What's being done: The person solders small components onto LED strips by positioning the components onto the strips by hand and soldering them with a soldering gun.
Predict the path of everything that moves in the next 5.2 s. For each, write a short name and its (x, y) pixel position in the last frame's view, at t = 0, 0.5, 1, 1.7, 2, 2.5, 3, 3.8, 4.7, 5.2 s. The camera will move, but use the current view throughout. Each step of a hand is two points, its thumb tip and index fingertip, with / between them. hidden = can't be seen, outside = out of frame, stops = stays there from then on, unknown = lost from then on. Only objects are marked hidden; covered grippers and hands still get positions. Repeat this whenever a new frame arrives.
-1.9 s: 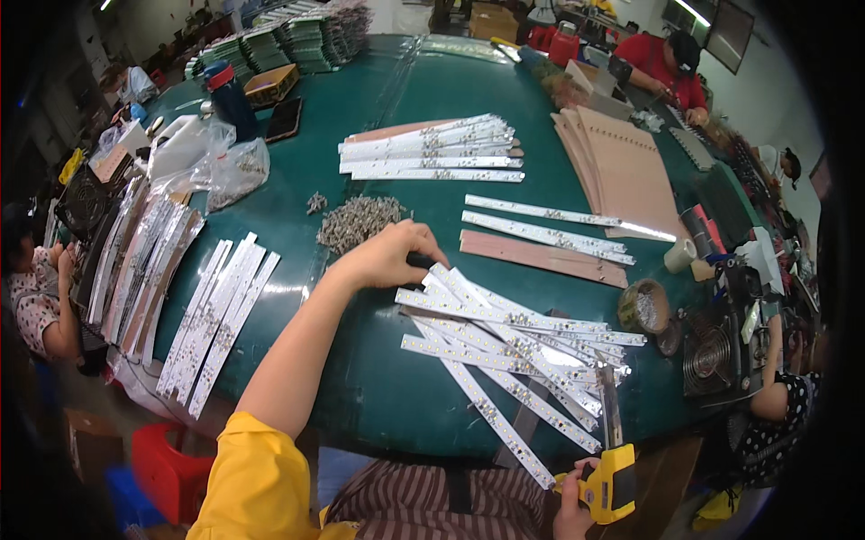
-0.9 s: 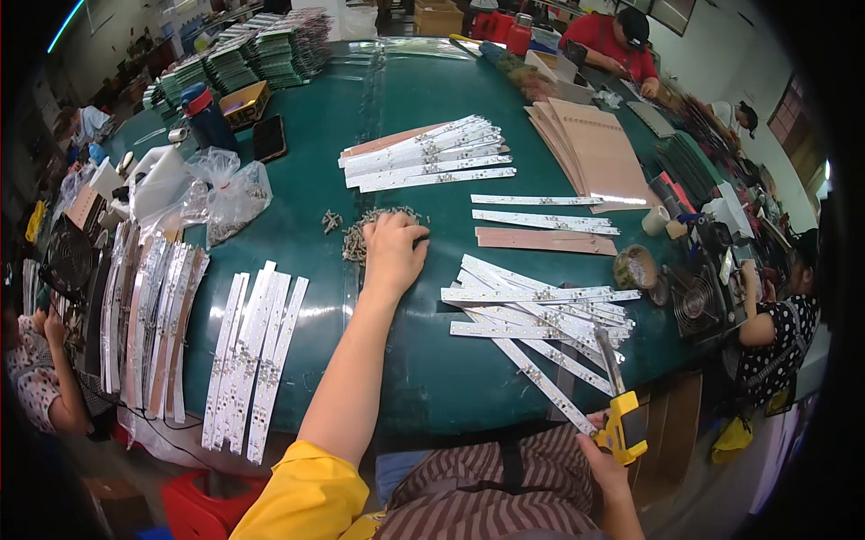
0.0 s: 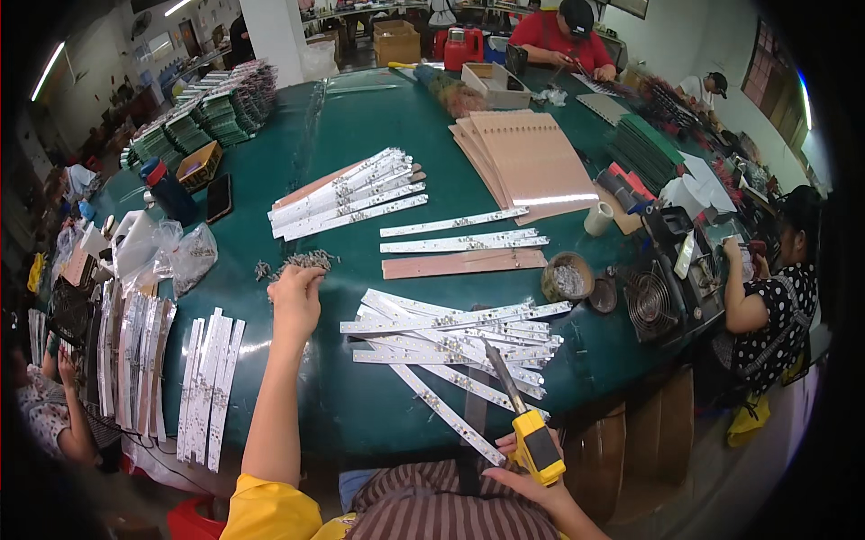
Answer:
yellow soldering gun: (532, 432) (545, 439) (553, 451) (557, 449) (558, 445) (556, 442) (538, 442) (571, 436) (551, 465) (552, 447)
white LED strip: (459, 379) (459, 379) (459, 379) (459, 379) (459, 379) (459, 379) (459, 379) (459, 379) (447, 408) (442, 407)
small grey electronic component: (322, 274) (419, 364) (449, 380) (450, 380) (450, 379) (450, 380) (448, 382) (448, 382) hidden hidden
left hand: (316, 279)/(321, 273) (412, 373)/(410, 364) (442, 387)/(439, 379) (445, 385)/(440, 381) (442, 384)/(439, 379) (443, 385)/(441, 380) (440, 383)/(437, 383) (441, 385)/(436, 385) (427, 371)/(434, 355) (430, 369)/(433, 353)
right hand: (486, 471)/(516, 433) (486, 469)/(501, 447) (495, 480)/(518, 451) (521, 477)/(525, 460) (527, 472)/(526, 450) (530, 468)/(524, 448) (523, 467)/(520, 451) (535, 466)/(541, 442) (501, 481)/(521, 462) (495, 476)/(514, 456)

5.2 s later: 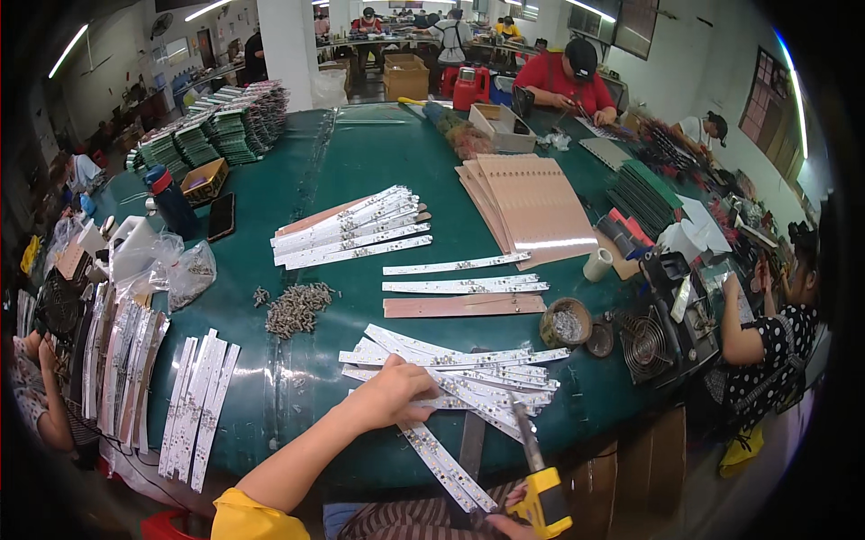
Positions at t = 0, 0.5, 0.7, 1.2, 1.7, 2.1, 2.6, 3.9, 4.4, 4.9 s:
yellow soldering gun: (545, 489) (602, 455) (594, 459) (594, 429) (614, 407) (566, 408) (582, 420) (594, 471) (593, 479) (605, 472)
white LED strip: (427, 455) (427, 455) (427, 455) (427, 455) (427, 455) (427, 455) (427, 455) (373, 422) (380, 441) (380, 441)
white LED strip: (437, 450) (431, 445) (431, 445) (431, 445) (431, 445) (431, 445) (431, 445) (366, 423) (375, 441) (375, 441)
white LED strip: hidden hidden hidden hidden (478, 426) (478, 426) (475, 423) (441, 423) stops
white LED strip: (449, 383) (453, 399) (456, 392) (460, 400) (461, 397) (457, 395) (461, 402) (445, 397) stops
left hand: (425, 411)/(430, 395) (430, 422)/(444, 409) (429, 411)/(443, 403) (441, 403)/(461, 391) (451, 407)/(457, 398) (433, 419)/(439, 402) (424, 428)/(442, 417) (393, 496)/(401, 464) (306, 331)/(303, 323) (310, 333)/(303, 326)
right hand: (486, 516)/(506, 497) (537, 482)/(576, 458) (524, 481)/(560, 458) (532, 458)/(565, 432) (562, 434)/(588, 411) (522, 445)/(556, 420) (531, 455)/(564, 434) (528, 493)/(559, 469) (527, 499)/(559, 474) (549, 493)/(576, 471)

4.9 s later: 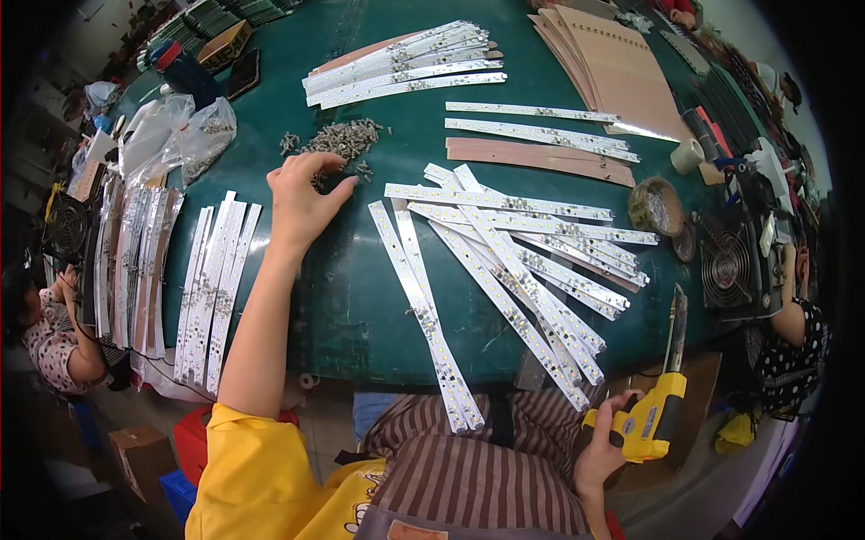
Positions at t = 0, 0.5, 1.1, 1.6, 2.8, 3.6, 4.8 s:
yellow soldering gun: (662, 402) (666, 402) (672, 403) (665, 419) (637, 426) (626, 424) (592, 401)
small grey electronic component: hidden (371, 173) (355, 181) (410, 223) (502, 317) stops
left hand: (350, 181)/(341, 172) (364, 179)/(362, 166) (354, 188)/(346, 180) (403, 238)/(415, 220) (493, 321)/(491, 314) stops
right hand: (602, 411)/(633, 391) (611, 410)/(641, 394) (613, 411)/(644, 393) (608, 427)/(641, 407) (578, 443)/(603, 416) (585, 444)/(587, 413) (562, 431)/(570, 409)

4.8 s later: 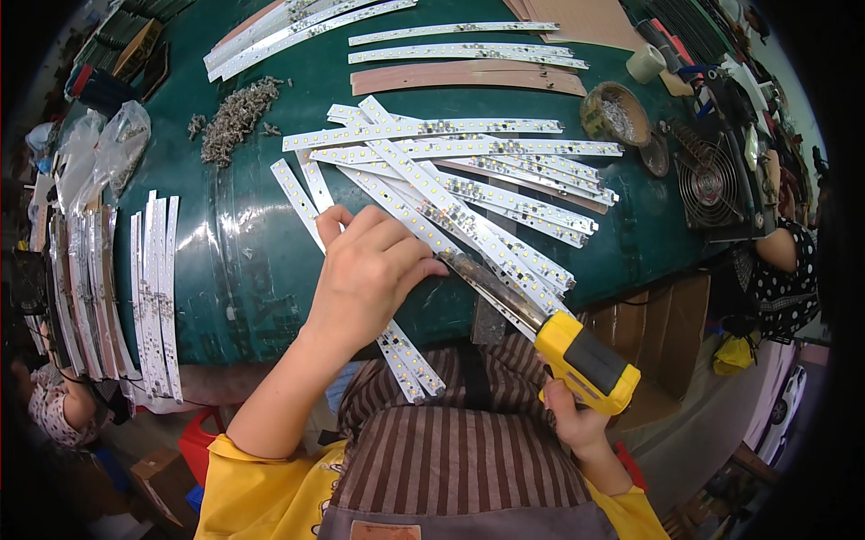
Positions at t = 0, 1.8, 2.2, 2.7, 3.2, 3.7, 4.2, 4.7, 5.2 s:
right hand: (541, 383)/(546, 357) (544, 385)/(549, 357) (541, 384)/(549, 358) (543, 380)/(551, 351) (555, 379)/(564, 340) (545, 387)/(550, 356) (544, 381)/(554, 356) (563, 382)/(572, 343) (562, 379)/(567, 349)

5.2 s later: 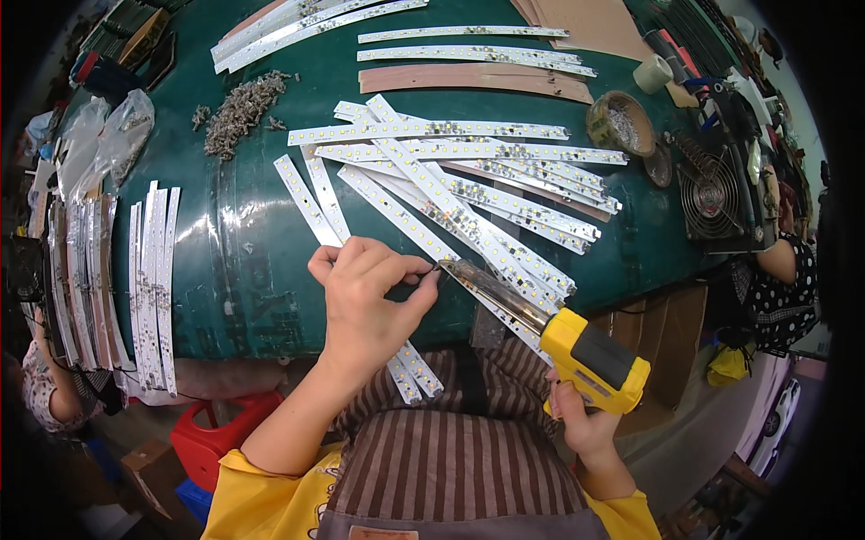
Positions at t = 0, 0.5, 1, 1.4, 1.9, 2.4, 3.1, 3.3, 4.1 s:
yellow soldering gun: (577, 344) (630, 367) (620, 363) (618, 380) (596, 379) (630, 359) (625, 332) (620, 333) (644, 304)
white LED strip: (442, 254) (442, 254) (443, 260) (435, 277) (424, 276) stops
small grey electronic component: (437, 267) (438, 270) (428, 270) (406, 281) stops
small grey electronic component: hidden hidden hidden hidden (239, 160) (244, 157) (252, 143) (251, 151) (271, 129)
left hand: (423, 278)/(420, 275) (427, 280)/(419, 277) (422, 280)/(414, 270) (246, 180)/(239, 166) (238, 166)/(230, 158) (243, 163)/(235, 164) (253, 153)/(245, 146) (250, 157)/(243, 152) (262, 146)/(265, 133)
right hand: (558, 386)/(564, 355) (548, 394)/(583, 357) (540, 377)/(571, 344) (535, 396)/(575, 363) (508, 404)/(544, 371) (542, 384)/(582, 347) (542, 359)/(582, 323) (536, 362)/(580, 321) (564, 331)/(600, 298)

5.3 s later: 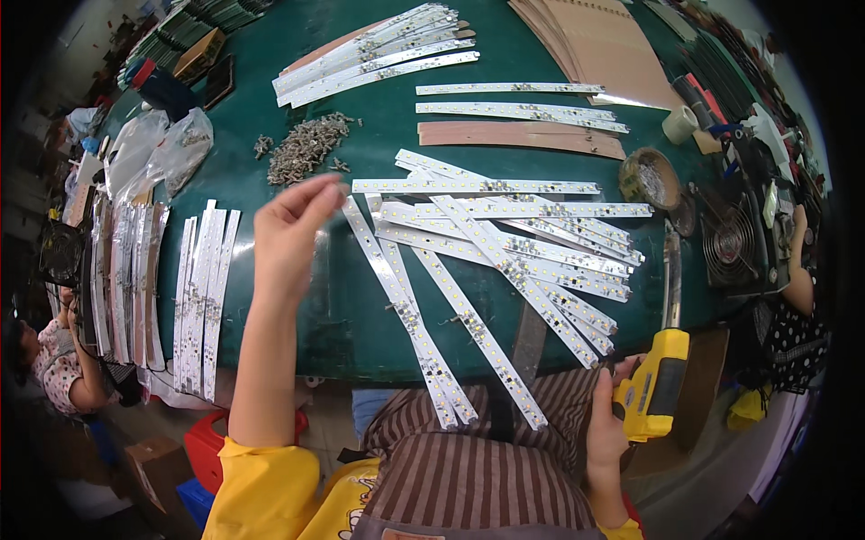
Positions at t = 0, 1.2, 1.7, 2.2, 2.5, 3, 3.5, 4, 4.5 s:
yellow soldering gun: (662, 366) (636, 356) (645, 347) (648, 356) (652, 360) (657, 339) (654, 343) (654, 353) (648, 351)
small grey electronic component: (341, 185) (559, 376) (560, 372) (563, 379) (565, 384) (582, 369) (581, 371) (578, 386) (570, 386)
left hand: (333, 190)/(335, 177) (547, 378)/(559, 357) (543, 382)/(549, 363) (545, 381)/(543, 369) (540, 372)/(535, 364) (334, 204)/(329, 198) (397, 237)/(387, 210) (554, 393)/(573, 382) (549, 393)/(564, 381)
right hand: (597, 380)/(630, 351) (559, 385)/(586, 361) (562, 390)/(593, 351) (562, 395)/(592, 356) (564, 399)/(596, 361) (575, 382)/(616, 342) (575, 384)/(614, 345) (565, 399)/(605, 358) (566, 399)/(603, 357)

